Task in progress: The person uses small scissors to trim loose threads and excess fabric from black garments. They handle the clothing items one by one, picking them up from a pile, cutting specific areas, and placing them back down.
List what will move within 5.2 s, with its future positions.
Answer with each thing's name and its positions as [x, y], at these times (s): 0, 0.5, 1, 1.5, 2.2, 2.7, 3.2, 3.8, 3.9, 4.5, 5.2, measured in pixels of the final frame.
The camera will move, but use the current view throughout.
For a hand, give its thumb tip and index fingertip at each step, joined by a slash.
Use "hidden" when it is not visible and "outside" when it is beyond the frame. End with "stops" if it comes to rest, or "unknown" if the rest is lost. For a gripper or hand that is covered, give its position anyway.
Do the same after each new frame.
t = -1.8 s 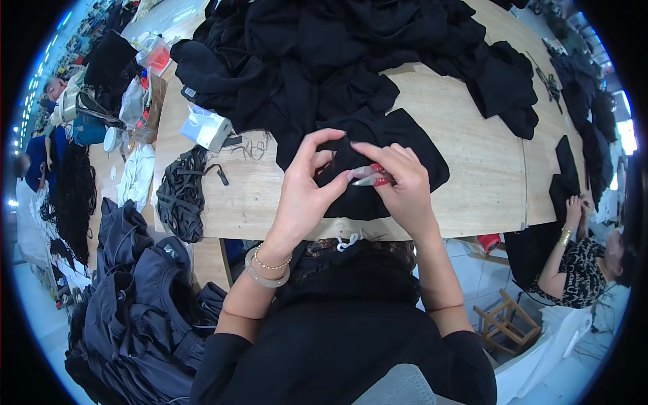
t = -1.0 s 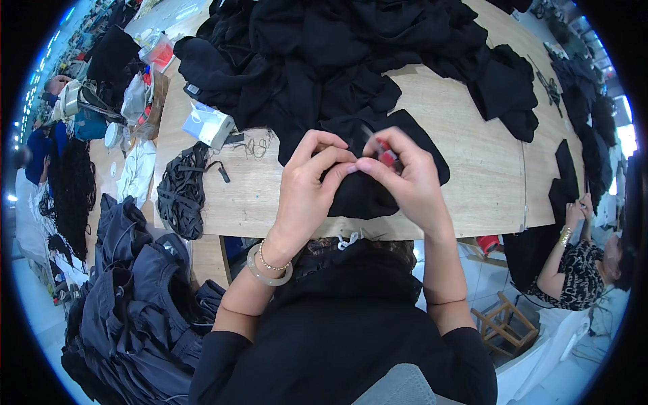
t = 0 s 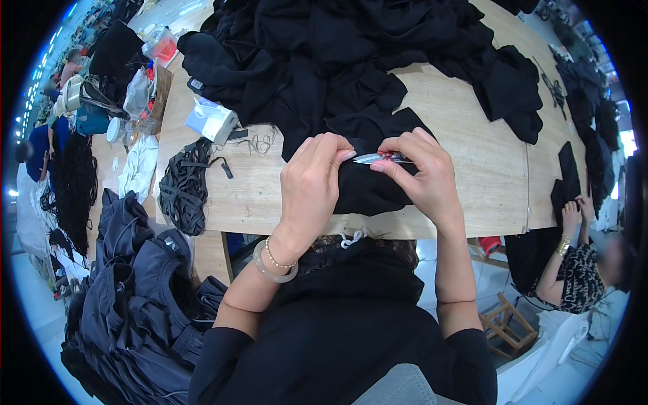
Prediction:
red-handled thread snips: [383, 157] [379, 159] [405, 146] [411, 172] [384, 156] [391, 129] [371, 162] [367, 166] [367, 166] [365, 162] [349, 163]
left hand: [341, 148]/[343, 148] [342, 149]/[344, 150] [300, 143]/[303, 151] [342, 228]/[342, 214] [326, 200]/[319, 190] [323, 192]/[316, 177] [327, 180]/[320, 170] [326, 184]/[320, 170] [327, 184]/[320, 171] [328, 181]/[322, 169] [321, 189]/[311, 170]
right hand: [376, 167]/[387, 152] [370, 167]/[383, 156] [396, 151]/[405, 143] [380, 175]/[386, 172] [353, 163]/[348, 152] [368, 130]/[375, 130] [360, 170]/[374, 159] [355, 175]/[369, 162] [354, 175]/[368, 163] [352, 169]/[361, 159] [327, 175]/[331, 170]

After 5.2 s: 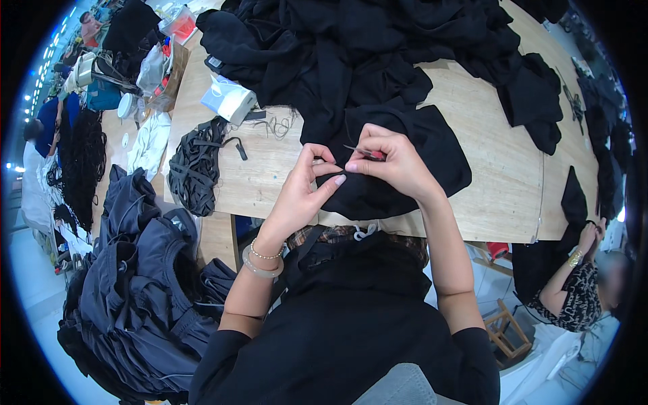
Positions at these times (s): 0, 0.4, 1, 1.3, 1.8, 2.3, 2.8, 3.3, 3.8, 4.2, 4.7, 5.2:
red-handled thread snips: [373, 154] [392, 149] [364, 128] [377, 141] [365, 140] [365, 148] [357, 150] [393, 130] [494, 84] [418, 177] [421, 118] [418, 118]
black garment with waistband: [393, 162] [390, 160] [390, 159] [387, 160] [385, 160] [384, 160] [385, 159] [380, 171] [389, 147] [375, 163] [375, 156] [372, 157]
left hand: [341, 179]/[332, 158] [338, 171]/[330, 155] [330, 158]/[328, 155] [319, 154]/[321, 154] [325, 150]/[326, 152] [322, 149]/[325, 151] [323, 149]/[326, 152] [313, 137]/[317, 141] [299, 126]/[307, 119] [315, 165]/[328, 148] [360, 138]/[355, 135] [334, 127]/[334, 132]
right hand: [349, 165]/[354, 159] [359, 160]/[375, 156] [353, 141]/[357, 144] [369, 151]/[378, 138] [363, 148]/[368, 134] [359, 160]/[365, 146] [353, 162]/[358, 147] [363, 143]/[355, 122] [465, 98]/[471, 98] [422, 172]/[413, 162] [399, 117]/[389, 116] [398, 117]/[388, 117]

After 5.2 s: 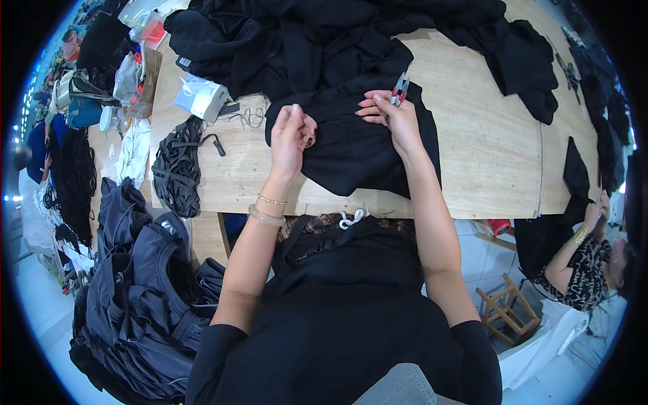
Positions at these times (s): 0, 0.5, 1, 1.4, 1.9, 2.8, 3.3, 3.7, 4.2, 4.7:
red-handled thread snips: [399, 92] [396, 92] [394, 90] [394, 88] [396, 87] [372, 103] [373, 97] [366, 101] stops
left hand: [308, 111]/[309, 117] [331, 171]/[326, 172] [352, 178]/[343, 173] [360, 130]/[346, 127] [334, 127]/[330, 128] [335, 101]/[333, 102] [337, 100]/[334, 102] [338, 100]/[334, 102] [336, 100]/[332, 103] [323, 98]/[321, 101]
right hand: [377, 94]/[367, 95] [376, 93]/[366, 95] [374, 93]/[366, 95] [375, 94]/[366, 94] [376, 93]/[367, 94] [370, 109]/[381, 101] [370, 102]/[381, 92] [363, 107]/[373, 96] stops

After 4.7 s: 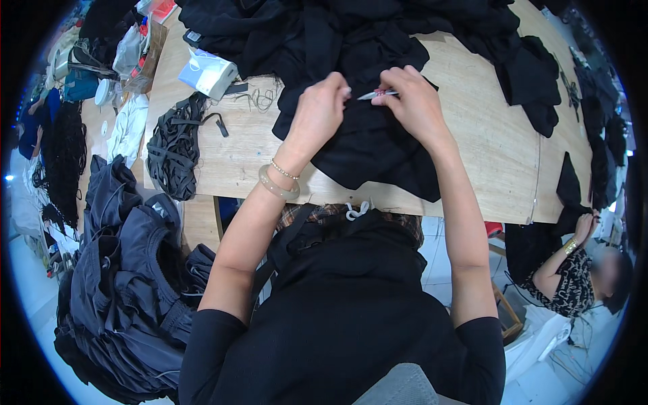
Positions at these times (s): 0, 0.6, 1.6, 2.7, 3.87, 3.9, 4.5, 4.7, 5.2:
red-handled thread snips: [380, 93] [392, 89] [381, 100] [391, 101] [386, 107] [385, 107] [405, 102] [406, 104] [398, 106]
left hand: [340, 86]/[337, 89] [360, 121]/[352, 117] [350, 100]/[347, 103] [371, 122]/[356, 121] [351, 103]/[347, 108] [351, 103]/[348, 107] [344, 115]/[338, 114] [362, 118]/[362, 108] [350, 109]/[350, 106]
right hand: [378, 97]/[388, 86] [389, 90]/[391, 91] [378, 105]/[384, 92] [384, 109]/[392, 96] [384, 114]/[390, 103] [383, 114]/[390, 103] [401, 108]/[408, 99] [402, 110]/[410, 101] [395, 113]/[401, 103]

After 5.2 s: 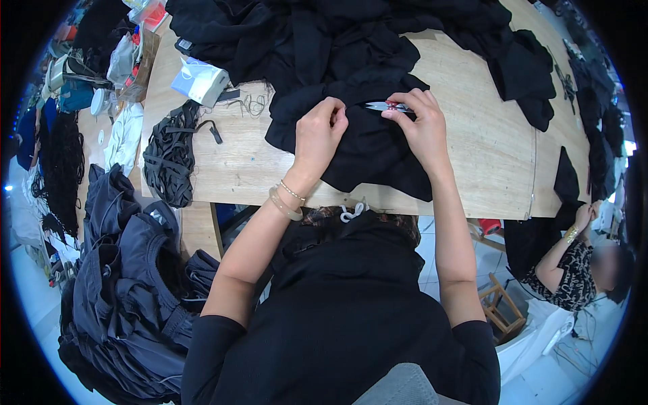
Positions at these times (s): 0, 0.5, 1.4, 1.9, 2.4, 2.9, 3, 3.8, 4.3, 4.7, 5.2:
red-handled thread snips: [389, 106] [386, 111] [381, 111] [379, 115] [393, 105] [390, 106] [388, 106] [382, 113] [373, 119] [369, 118] [362, 120]
left hand: [341, 111]/[341, 108] [349, 120]/[352, 103] [351, 117]/[355, 102] [352, 116]/[353, 105] [360, 134]/[357, 120] [351, 129]/[345, 122] [359, 134]/[352, 124] [338, 130]/[337, 127] [338, 119]/[336, 121] stops
right hand: [386, 113]/[393, 103] [384, 119]/[388, 106] [381, 119]/[384, 104] [381, 123]/[382, 106] [390, 111]/[390, 99] [387, 110]/[384, 103] [387, 110]/[384, 103] [376, 121]/[382, 109] [371, 126]/[377, 115] [369, 125]/[374, 114] [366, 123]/[371, 115]

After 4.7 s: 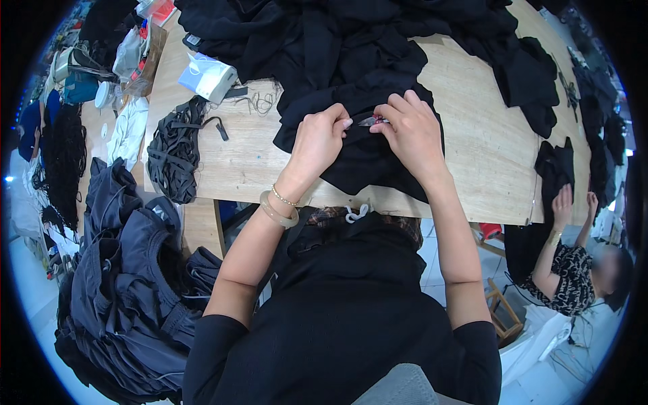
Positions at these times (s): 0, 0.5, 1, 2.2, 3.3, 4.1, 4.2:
red-handled thread snips: [377, 120] [369, 122] [391, 116] [390, 95] [364, 142] [413, 98] [399, 122]
left hand: [345, 120]/[343, 122] [342, 121]/[340, 123] [357, 134]/[355, 124] [322, 125]/[336, 142] [319, 124]/[327, 127] [324, 126]/[341, 124] [327, 125]/[347, 123]
right hand: [377, 127]/[382, 116] [373, 125]/[379, 117] [387, 123]/[396, 112] [370, 115]/[386, 101] [356, 136]/[349, 118] [405, 102]/[403, 115] [394, 125]/[396, 139]

